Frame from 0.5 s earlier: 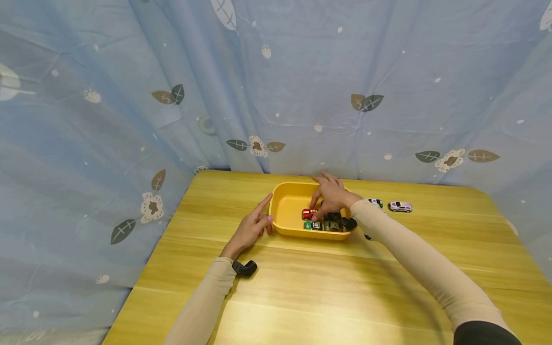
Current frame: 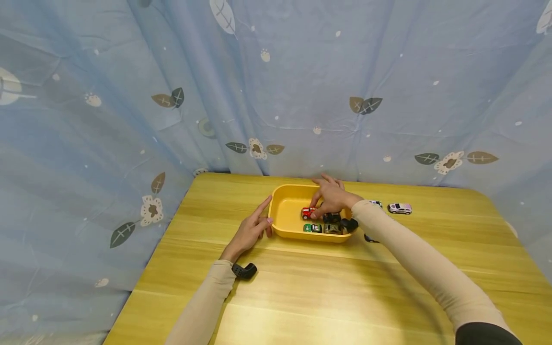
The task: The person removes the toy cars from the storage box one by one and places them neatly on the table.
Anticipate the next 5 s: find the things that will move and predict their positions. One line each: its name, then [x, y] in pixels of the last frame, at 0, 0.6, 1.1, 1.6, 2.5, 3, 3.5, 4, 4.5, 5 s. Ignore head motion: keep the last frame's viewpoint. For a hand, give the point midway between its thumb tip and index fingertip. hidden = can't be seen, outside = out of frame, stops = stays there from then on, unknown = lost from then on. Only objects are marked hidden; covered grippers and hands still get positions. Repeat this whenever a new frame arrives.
red toy car: [309, 214] [328, 197] [365, 191] [396, 206] [405, 221] stops
right hand: [310, 214] [328, 196] [364, 191] [395, 207] [404, 220] [403, 221] [404, 220] [383, 189] [342, 198] [320, 207]

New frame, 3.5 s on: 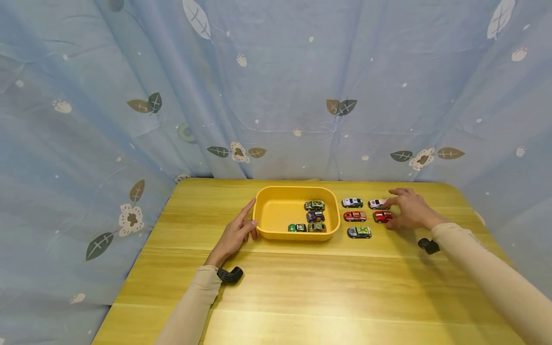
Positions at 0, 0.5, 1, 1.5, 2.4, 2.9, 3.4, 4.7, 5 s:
bright green and white toy car: [298, 228] [298, 228] [298, 228] [298, 228] [296, 228] [294, 229] [294, 228] [321, 200] [349, 197]
right hand: [383, 217] [362, 187] [323, 198] [302, 208] [293, 226] [293, 228] [294, 230] [323, 202] [350, 200]

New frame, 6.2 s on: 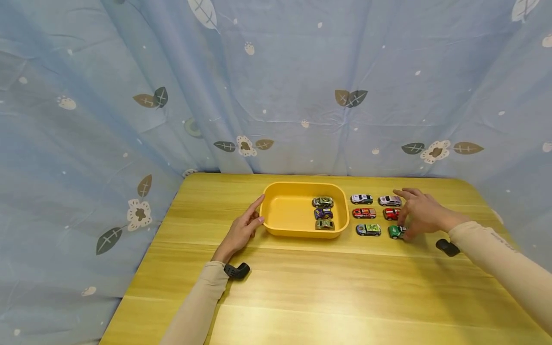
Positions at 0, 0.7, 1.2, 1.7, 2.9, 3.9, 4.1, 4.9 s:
dark green patterned toy car: [323, 202] [323, 202] [323, 202] [323, 202] [320, 202] [324, 196] [329, 192] [380, 185]
right hand: [399, 236] [395, 235] [361, 201] [328, 197] [321, 203] [326, 196] [332, 192] [383, 185]

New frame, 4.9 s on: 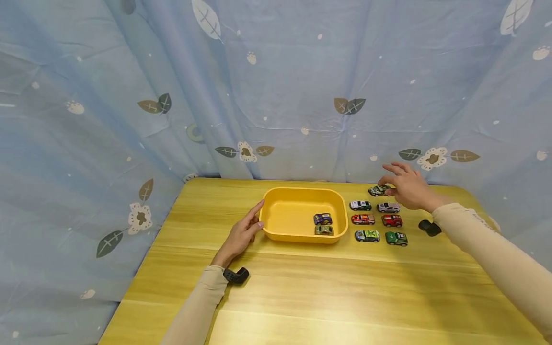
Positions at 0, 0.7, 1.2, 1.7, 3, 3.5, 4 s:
dark green patterned toy car: [378, 190] [414, 204] [415, 208] [415, 208] hidden [418, 210] [418, 210]
right hand: [381, 190] [419, 204] [420, 208] [419, 208] [383, 194] [343, 197] [325, 209]

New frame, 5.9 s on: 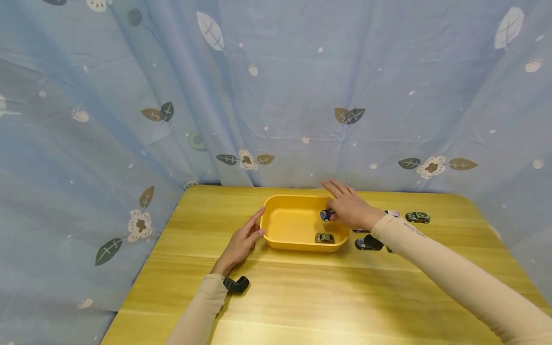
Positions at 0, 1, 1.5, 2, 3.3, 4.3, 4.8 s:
blue and purple toy car: [328, 215] [393, 212] [416, 219] [424, 228] stops
right hand: [327, 216] [394, 214] [415, 222] [423, 229] [420, 231] [382, 208] [338, 218]

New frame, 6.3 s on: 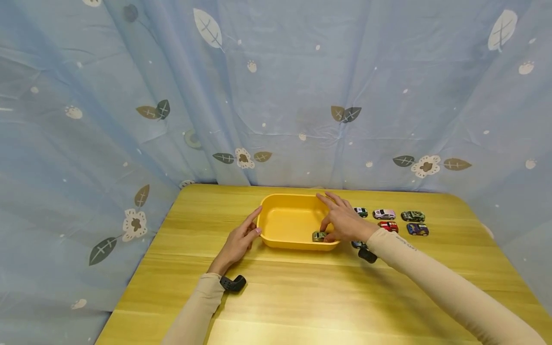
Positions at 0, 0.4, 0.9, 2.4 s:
olive toy car: [321, 236] [321, 229] [361, 206] [428, 242]
right hand: [321, 238] [321, 230] [362, 207] [429, 244]

